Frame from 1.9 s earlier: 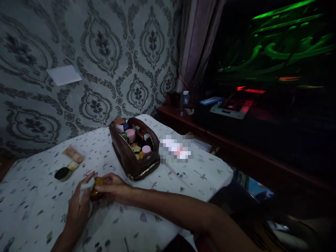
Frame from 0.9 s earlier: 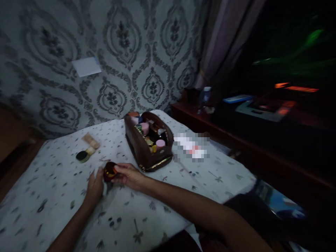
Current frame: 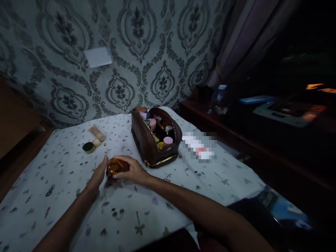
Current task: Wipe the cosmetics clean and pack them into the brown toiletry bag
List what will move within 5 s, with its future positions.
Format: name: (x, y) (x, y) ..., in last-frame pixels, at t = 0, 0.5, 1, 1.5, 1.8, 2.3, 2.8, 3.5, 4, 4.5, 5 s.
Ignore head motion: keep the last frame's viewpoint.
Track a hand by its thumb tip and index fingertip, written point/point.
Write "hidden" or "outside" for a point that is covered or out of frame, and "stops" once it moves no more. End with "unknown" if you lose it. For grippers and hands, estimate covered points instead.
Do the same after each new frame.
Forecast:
red jar with gold lid: (117, 167) (120, 167) (112, 174) (111, 166) (114, 164) (112, 163) (116, 161) (122, 161) (127, 166) (121, 168) (165, 118)
white wiping cloth: (103, 179) (109, 170) (100, 181) (103, 181) (105, 169) (101, 168) (113, 176) (110, 179) (121, 169) (105, 178) (116, 174)
left hand: (109, 154)/(115, 171) (114, 159)/(117, 162) (112, 156)/(116, 165) (103, 155)/(107, 169) (107, 161)/(112, 160) (104, 159)/(111, 163) (114, 162)/(119, 156) (116, 158)/(119, 166) (124, 172)/(124, 163) (109, 157)/(105, 170) (120, 163)/(117, 172)
right hand: (112, 178)/(112, 159) (111, 177)/(116, 162) (113, 184)/(108, 168) (111, 177)/(115, 161) (113, 169)/(118, 160) (116, 164)/(117, 163) (115, 170)/(118, 159) (123, 165)/(120, 153) (122, 170)/(120, 164) (115, 181)/(118, 162) (160, 122)/(162, 113)

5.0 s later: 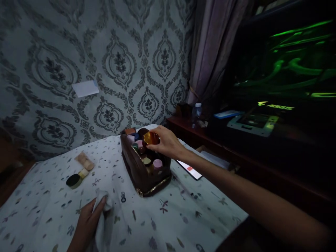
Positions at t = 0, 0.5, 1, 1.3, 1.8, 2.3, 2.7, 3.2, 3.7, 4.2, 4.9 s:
red jar with gold lid: (151, 140) (144, 149) (143, 150) (144, 152) stops
white wiping cloth: (102, 213) (104, 213) (105, 214) (103, 215) (98, 224) (70, 192) (72, 186) (107, 210) (100, 201) (98, 206) (99, 213)
jar with dark green lid: (74, 181) (74, 181) (74, 181) (74, 181) (74, 181) (88, 189) (100, 196) (116, 205) (105, 215) (108, 199) (107, 199)
left hand: (107, 197)/(104, 209) (111, 198)/(104, 212) (111, 199)/(103, 212) (109, 198)/(102, 213) (108, 198)/(100, 211) (69, 182)/(72, 173) (78, 182)/(74, 176) (111, 206)/(111, 195) (104, 191)/(112, 193) (112, 206)/(104, 184) (105, 202)/(106, 187)
right hand: (147, 145)/(148, 136) (144, 156)/(147, 151) (143, 157)/(144, 150) (144, 142)/(147, 145) (115, 235)/(130, 238) (95, 219)/(109, 228) (97, 222)/(108, 231) (107, 218)/(103, 198) (101, 233)/(101, 211) (104, 207)/(110, 195) (105, 201)/(112, 196)

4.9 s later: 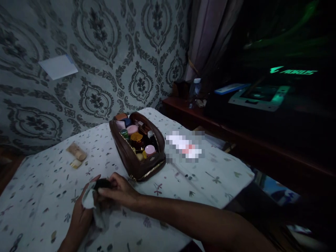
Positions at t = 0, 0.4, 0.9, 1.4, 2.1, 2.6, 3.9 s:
white wiping cloth: (92, 203) (96, 197) (93, 200) (95, 198) (89, 212) (86, 213) (99, 202)
jar with dark green lid: (103, 187) (107, 185) (101, 188) (99, 187) (98, 191) (96, 192) (109, 194)
left hand: (97, 193)/(99, 177) (106, 195)/(98, 177) (97, 194)/(98, 180) (102, 193)/(96, 177) (90, 194)/(99, 177) (85, 186)/(97, 177) (103, 205)/(106, 189)
right hand: (96, 191)/(105, 185) (97, 188)/(102, 184) (99, 188)/(104, 184) (98, 186)/(100, 187) (93, 198)/(100, 184) (92, 204)/(98, 184) (102, 210)/(104, 197)

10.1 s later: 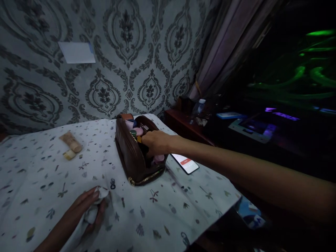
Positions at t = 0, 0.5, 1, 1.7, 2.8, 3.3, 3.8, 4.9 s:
white wiping cloth: hidden (94, 208) (94, 202) (66, 159) (94, 194) (91, 199) (100, 197) (94, 203)
small pale jar with yellow lid: (69, 155) (69, 155) (69, 155) (70, 152) (102, 181) (100, 188) (102, 178) (98, 183)
right hand: (147, 156)/(145, 146) (148, 134)/(155, 143) (107, 209)/(112, 215) (99, 195)/(92, 198) (107, 175)/(103, 173) (101, 204)/(97, 183) (97, 187)/(99, 173) (101, 190)/(98, 179)

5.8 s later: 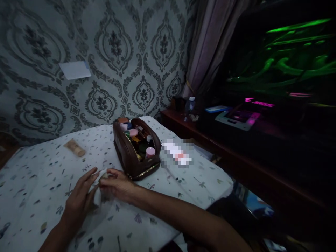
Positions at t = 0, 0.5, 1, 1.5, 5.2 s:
small pale jar with yellow lid: (101, 177) (100, 180) (100, 179) (100, 177) (98, 184)
left hand: (96, 187)/(100, 173) (100, 184)/(102, 171) (95, 186)/(101, 175) (96, 181)/(95, 188) unknown
right hand: (100, 181)/(102, 173) (102, 178)/(105, 178) (99, 185)/(101, 177) (98, 185)/(105, 174) (98, 197)/(99, 183)

